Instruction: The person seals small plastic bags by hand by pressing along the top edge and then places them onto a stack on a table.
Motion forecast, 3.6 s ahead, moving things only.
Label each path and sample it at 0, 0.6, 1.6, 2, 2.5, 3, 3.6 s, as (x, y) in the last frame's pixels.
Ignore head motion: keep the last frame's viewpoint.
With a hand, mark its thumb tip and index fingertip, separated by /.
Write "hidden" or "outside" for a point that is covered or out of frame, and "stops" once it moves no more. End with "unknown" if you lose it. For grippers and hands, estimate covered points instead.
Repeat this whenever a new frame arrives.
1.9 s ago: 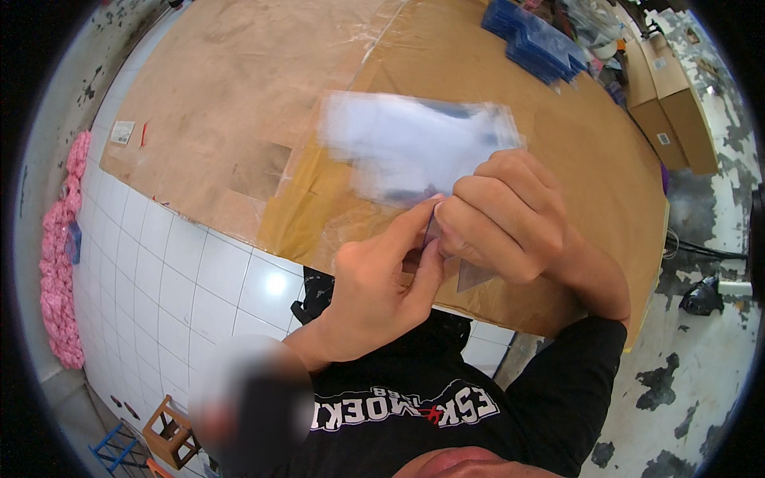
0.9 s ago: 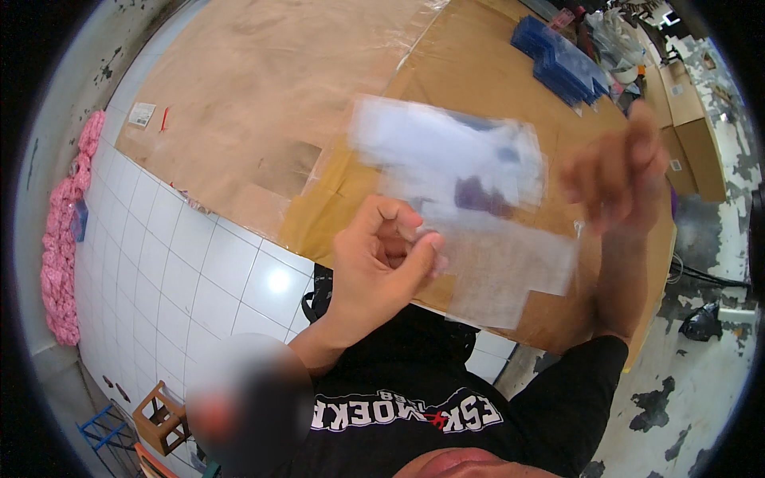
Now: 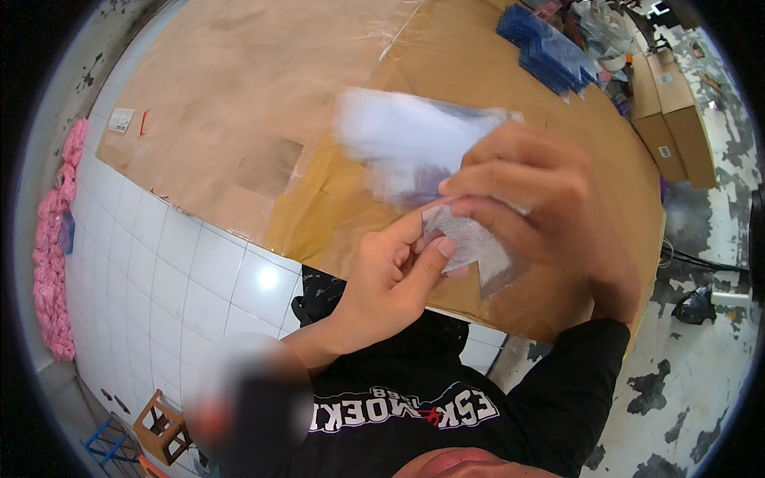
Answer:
clear T-shaped plastic sheet: (478, 245) (491, 213) (497, 200) (498, 201) (487, 206) (495, 240) (496, 246)
left hand: (447, 245)/(455, 210) (458, 244)/(473, 196) (449, 238)/(466, 194) (451, 243)/(468, 196) (456, 247)/(467, 193) (453, 231)/(459, 212) (455, 227)/(464, 229)
right hand: (470, 205)/(461, 184) (497, 235)/(487, 213) (496, 257)/(481, 217) (493, 260)/(481, 223) (480, 252)/(477, 222) (477, 215)/(476, 204) (479, 228)/(477, 214)

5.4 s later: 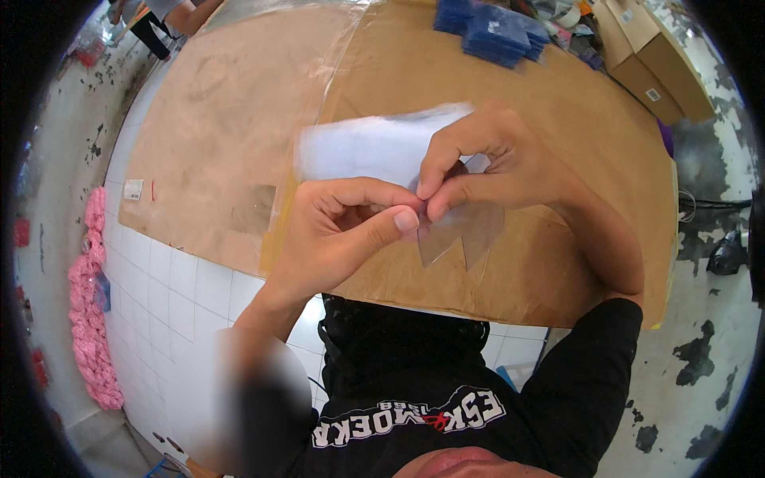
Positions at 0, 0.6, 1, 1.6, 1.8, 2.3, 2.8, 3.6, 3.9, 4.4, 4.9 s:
clear T-shaped plastic sheet: (458, 227) (447, 231) (430, 222) (384, 171) (381, 172) (338, 154) (288, 93) (283, 82) stops
translucent T-shaped plastic sheet: hidden hidden hidden (618, 138) (544, 121) (498, 124) stops
left hand: (409, 216)/(421, 207) (406, 223)/(416, 220) (384, 188)/(392, 191) (324, 145)/(323, 151) (326, 150)/(324, 147) (280, 133)/(284, 121) (248, 88)/(252, 109) (241, 79)/(247, 95) (242, 76)/(246, 85) (246, 76)/(244, 77) (246, 80)/(239, 80)
right hand: (433, 215)/(427, 196) (431, 221)/(430, 205) (415, 209)/(414, 195) (629, 15)/(604, 3) (514, 65)/(518, 68) (396, 120)/(394, 120) (328, 41)/(340, 48) (309, 35)/(326, 42) (308, 30)/(322, 36) (312, 40)/(321, 36) (314, 41)/(320, 35)

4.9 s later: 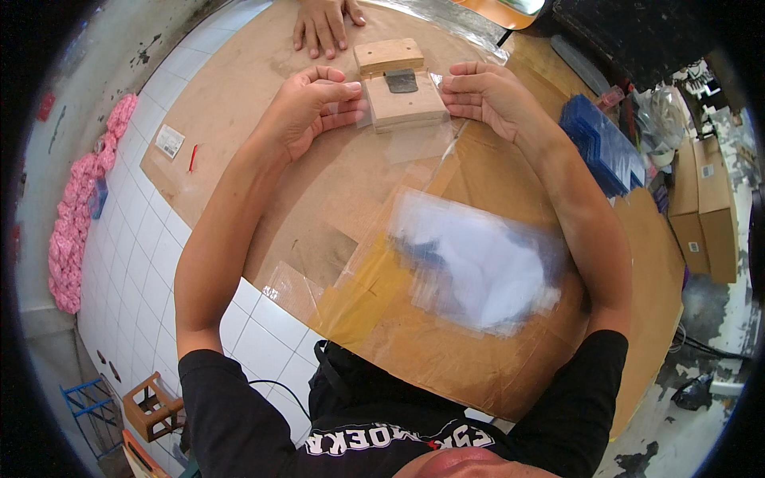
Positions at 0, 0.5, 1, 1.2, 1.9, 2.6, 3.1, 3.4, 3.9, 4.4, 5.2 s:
translucent T-shaped plastic sheet: (592, 284) (592, 284) (592, 284) (592, 284) (592, 284) (592, 284) (592, 284) (592, 284) (592, 284) (598, 285) (577, 363)
left hand: (357, 84)/(344, 77) (357, 82)/(349, 77) (357, 81)/(349, 75) (357, 81)/(349, 75) (355, 82)/(343, 77) (354, 82)/(344, 78) (354, 80)/(348, 75) (348, 79)/(342, 74) (307, 60)/(306, 56) (463, 379)/(473, 360) (511, 357)/(523, 322)
right hand: (446, 78)/(450, 70) (450, 75)/(453, 70) (447, 77)/(451, 70) (446, 77)/(451, 70) (448, 74)/(452, 68) (449, 75)/(452, 68) (457, 68)/(456, 66) (457, 71)/(457, 66) (524, 64)/(514, 57) (598, 297)/(609, 238) (589, 320)/(584, 303)

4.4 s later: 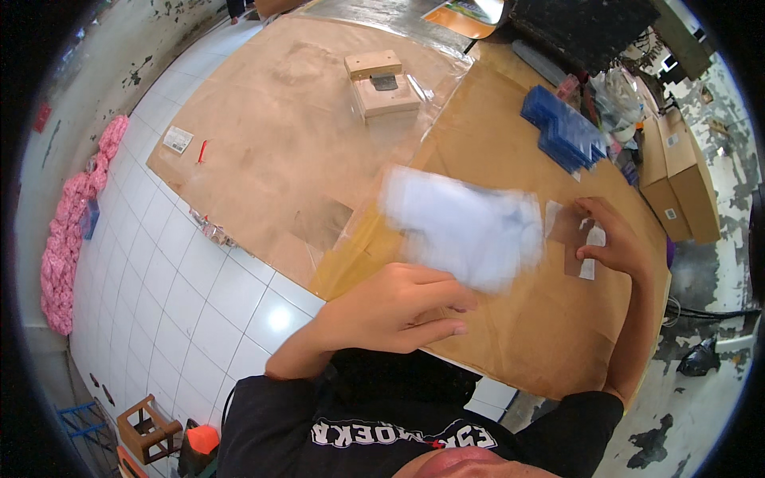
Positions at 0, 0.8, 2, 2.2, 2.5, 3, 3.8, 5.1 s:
translucent T-shaped plastic sheet: (574, 239) (558, 289) (494, 288) (495, 283) (483, 266) (504, 300) (491, 337) (472, 293)
left hand: (458, 324)/(466, 303) (500, 296)/(506, 265) (439, 301)/(451, 280) (438, 300)/(450, 279) (434, 292)/(438, 263) (448, 290)/(445, 255) (472, 346)/(464, 345) (415, 295)/(418, 243)
right hand: (579, 259)/(580, 204) (570, 265)/(562, 249) (521, 265)/(533, 249) (524, 265)/(538, 257) (519, 276)/(525, 273) (536, 276)/(538, 275) (613, 206)/(604, 190) (508, 286)/(501, 261)

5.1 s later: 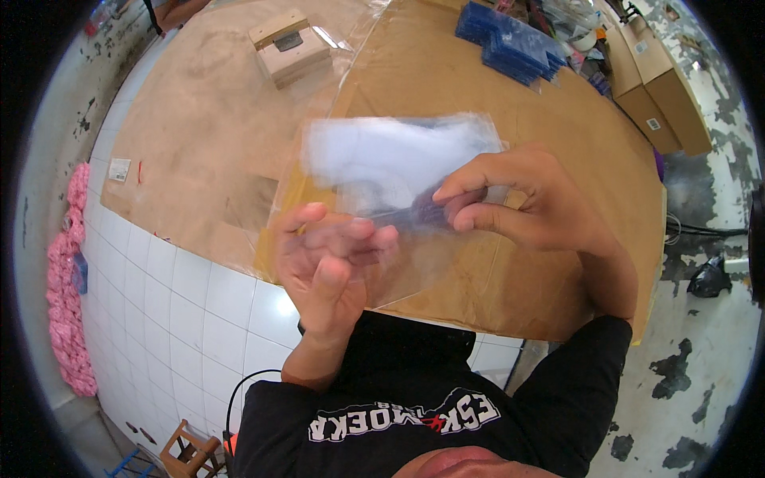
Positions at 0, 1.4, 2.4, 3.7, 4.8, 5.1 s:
translucent T-shaped plastic sheet: (400, 245) (412, 255) (383, 267) (384, 223) (397, 330) (422, 226)
left hand: (336, 261)/(331, 200) (399, 260)/(416, 219) (383, 264)/(370, 254) (397, 229)/(274, 192) (423, 348)/(449, 359) (405, 227)/(409, 202)
right hand: (460, 226)/(443, 198) (463, 213)/(456, 191) (456, 280)/(443, 268) (448, 229)/(441, 221) (431, 119)/(426, 116) (458, 218)/(439, 185)

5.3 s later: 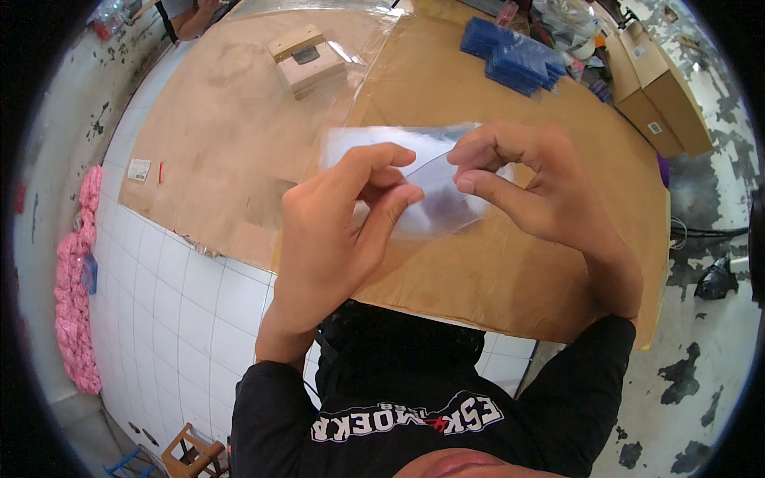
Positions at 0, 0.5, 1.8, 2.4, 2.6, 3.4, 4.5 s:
translucent T-shaped plastic sheet: (430, 191) (437, 228) (333, 239) (235, 311) (272, 301) (462, 246) (450, 243)
left hand: (410, 195)/(405, 165) (422, 202)/(429, 180) (234, 182)/(258, 187) (147, 273)/(163, 257) (180, 246)/(213, 254) (444, 202)/(447, 200) (439, 182)/(443, 184)
right hand: (468, 185)/(454, 159) (457, 179)/(450, 160) (504, 160)/(513, 164) (480, 113)/(484, 117) (477, 120)/(482, 127) (471, 208)/(478, 183) (475, 209)/(473, 192)

